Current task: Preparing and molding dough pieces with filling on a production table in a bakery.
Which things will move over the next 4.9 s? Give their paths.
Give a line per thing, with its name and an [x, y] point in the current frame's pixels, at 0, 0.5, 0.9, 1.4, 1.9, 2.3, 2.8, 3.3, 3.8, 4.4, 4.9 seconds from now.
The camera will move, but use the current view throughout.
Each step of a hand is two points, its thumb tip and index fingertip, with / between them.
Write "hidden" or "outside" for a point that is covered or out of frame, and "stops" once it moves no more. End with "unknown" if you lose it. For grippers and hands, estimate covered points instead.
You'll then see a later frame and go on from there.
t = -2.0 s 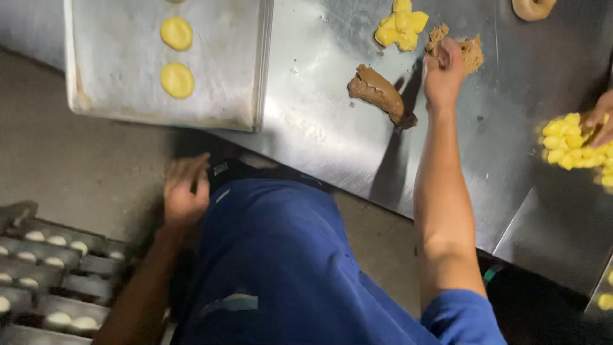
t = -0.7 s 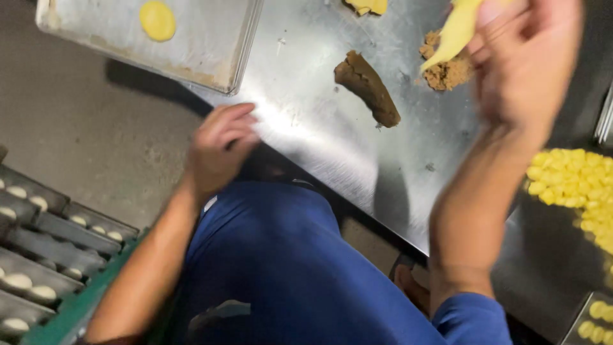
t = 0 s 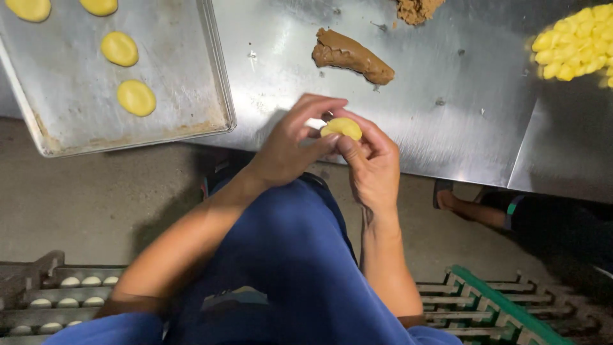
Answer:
yellow dough piece: [342, 129] [336, 152] [312, 131] [287, 149] [288, 136] [314, 126] [303, 139] [323, 148] [367, 146] [352, 138] [347, 131]
small piece of brown filling: hidden hidden hidden hidden [405, 78] [326, 133] [304, 140] hidden hidden hidden hidden
left hand: [336, 141]/[339, 104] [337, 148]/[343, 153] [309, 125]/[317, 119] [283, 146]/[291, 136] [291, 136]/[291, 118] [313, 133]/[324, 116] [304, 143]/[310, 114] [313, 152]/[322, 112] [358, 151]/[362, 136] [347, 136]/[353, 127] [342, 128]/[339, 130]
right hand: [338, 139]/[338, 115] [339, 148]/[335, 135] [394, 103]/[409, 81] [394, 68]/[402, 54] [403, 78]/[408, 71] [325, 146]/[338, 120] [320, 147]/[331, 112] [321, 155]/[325, 139] [366, 149]/[379, 130] [349, 138]/[347, 128] [350, 130]/[350, 124]

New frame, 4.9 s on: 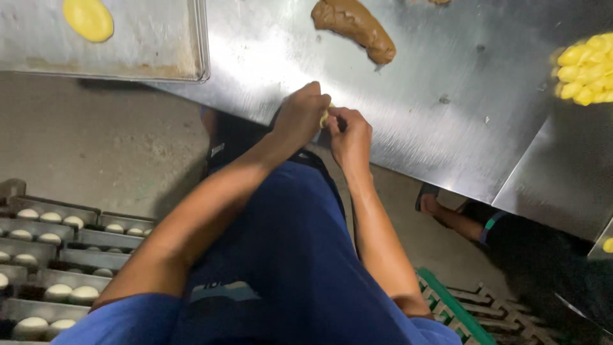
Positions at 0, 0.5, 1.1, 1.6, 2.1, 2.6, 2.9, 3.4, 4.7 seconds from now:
yellow dough piece: [327, 117] [306, 120] [316, 123] outside outside stops
small clump of yellow dough pieces: hidden hidden hidden outside outside outside outside [202, 58] [353, 143]
left hand: [322, 113]/[318, 115] [290, 122]/[294, 109] [290, 133]/[298, 120] [42, 150]/[42, 147] [73, 231]/[79, 231] [77, 200]/[87, 205] [121, 207]/[124, 204] [195, 45]/outside [332, 130]/[344, 126]
right hand: [330, 117]/[331, 110] [320, 72]/[337, 43] [338, 117]/[325, 123] outside outside outside outside [211, 63]/[212, 34] [339, 151]/[368, 133]

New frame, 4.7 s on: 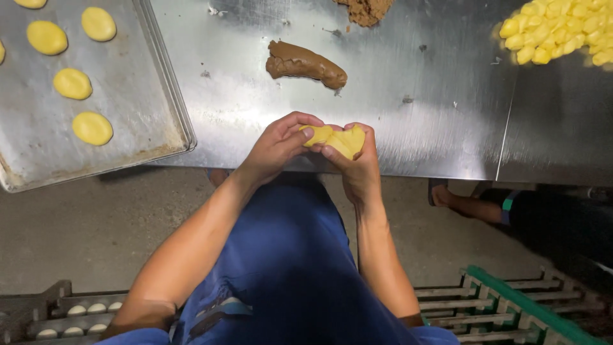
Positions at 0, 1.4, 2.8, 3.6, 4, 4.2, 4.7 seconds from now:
yellow dough piece: hidden [306, 131] [296, 134] [330, 107] [336, 117] [325, 124] [303, 136]
small clump of yellow dough pieces: [335, 139] [415, 79] stops
small piece of brown filling: hidden hidden hidden [368, 92] [355, 124] [340, 134] [307, 141]
left hand: [310, 131]/[321, 126] [301, 135]/[299, 112] [289, 141]/[300, 132] [334, 105]/[337, 101] [336, 115]/[342, 110] [326, 123]/[333, 118] [310, 149]/[317, 126]
right hand: [324, 148]/[346, 127] [344, 125]/[343, 111] [336, 90]/[350, 64] [371, 93]/[375, 86] [353, 130]/[361, 115] [338, 137]/[344, 127] [309, 148]/[310, 139]

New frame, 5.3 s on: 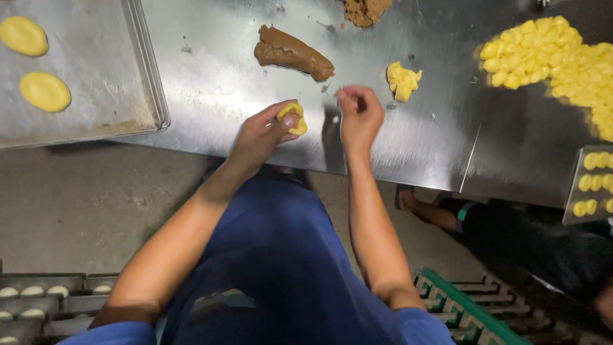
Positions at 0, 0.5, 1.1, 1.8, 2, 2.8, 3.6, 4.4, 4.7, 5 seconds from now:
yellow dough piece: [292, 119] [312, 125] [345, 151] [375, 160] [370, 164] [334, 146] [338, 142] [346, 148] [355, 156] [305, 159]
small piece of brown filling: [291, 120] [313, 125] hidden hidden hidden hidden hidden hidden hidden hidden
left hand: [290, 118]/[297, 104] [312, 126]/[319, 110] [340, 152]/[346, 138] [367, 166]/[374, 153] [364, 172]/[377, 157] [336, 141]/[330, 143] [332, 151]/[339, 145] [339, 157]/[341, 150] [344, 155]/[341, 136] [297, 156]/[297, 142]
right hand: [341, 96]/[345, 94] [328, 119]/[322, 105] [344, 164]/[357, 138] [374, 165]/[385, 155] [367, 165]/[380, 156] [341, 141]/[343, 140] [342, 149]/[342, 144] [373, 143]/[359, 143] [354, 157]/[356, 142] [306, 158]/[307, 147]

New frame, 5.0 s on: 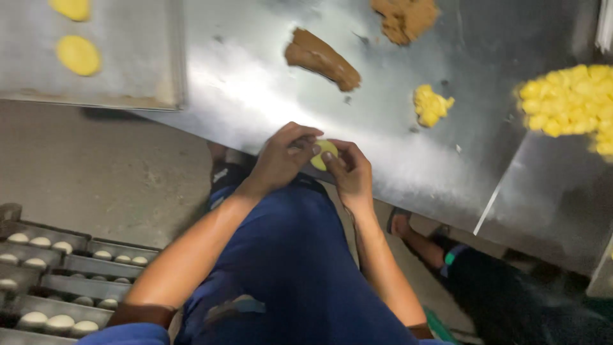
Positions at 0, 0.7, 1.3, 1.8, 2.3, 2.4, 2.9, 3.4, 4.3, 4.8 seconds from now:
yellow dough piece: [324, 154] outside outside hidden hidden hidden hidden hidden outside outside
yellow dough piece: hidden hidden hidden hidden [419, 169] [412, 173] [386, 173] [349, 169] [273, 125] [256, 124]
left hand: [317, 149]/[320, 135] outside [9, 23]/outside [197, 80]/[196, 52] [400, 160]/[426, 138] [403, 166]/[423, 153] [372, 186]/[383, 177] [346, 165]/[349, 158] [275, 123]/[283, 123] [256, 121]/[266, 120]
right hand: [325, 154]/[328, 143] [228, 110]/[228, 105] [383, 144]/[389, 138] [427, 115]/[438, 115] [428, 177]/[429, 163] [423, 183]/[420, 165] [385, 180]/[387, 166] [354, 173]/[356, 160] [352, 81]/[359, 66] [344, 84]/[348, 60]

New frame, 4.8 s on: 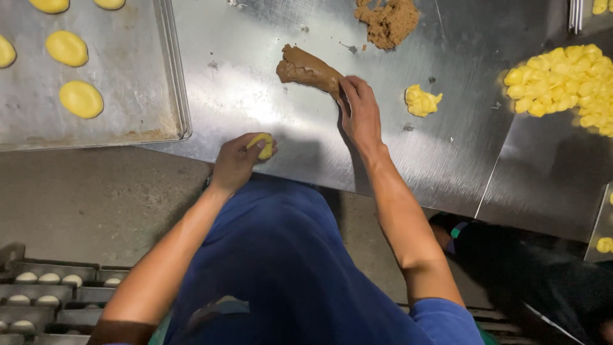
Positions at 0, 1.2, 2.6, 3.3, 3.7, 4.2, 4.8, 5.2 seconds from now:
yellow dough piece: [262, 146] [288, 122] [300, 125] [296, 124] [314, 128] [333, 139] [313, 142] [307, 142]
small piece of brown filling: hidden [356, 102] [301, 124] [298, 126] [312, 130] hidden hidden hidden
left hand: [262, 143]/[271, 140] [293, 124]/[300, 114] [306, 126]/[311, 117] [294, 125]/[306, 107] [309, 125]/[321, 109] [326, 155]/[330, 130] [308, 137]/[308, 136] [302, 137]/[303, 135]
right hand: [341, 100]/[343, 79] [357, 112]/[363, 97] [336, 133]/[338, 125] [321, 120]/[322, 104] [312, 137]/[328, 110] [344, 140]/[347, 132] [310, 140]/[309, 131] [312, 141]/[315, 137]

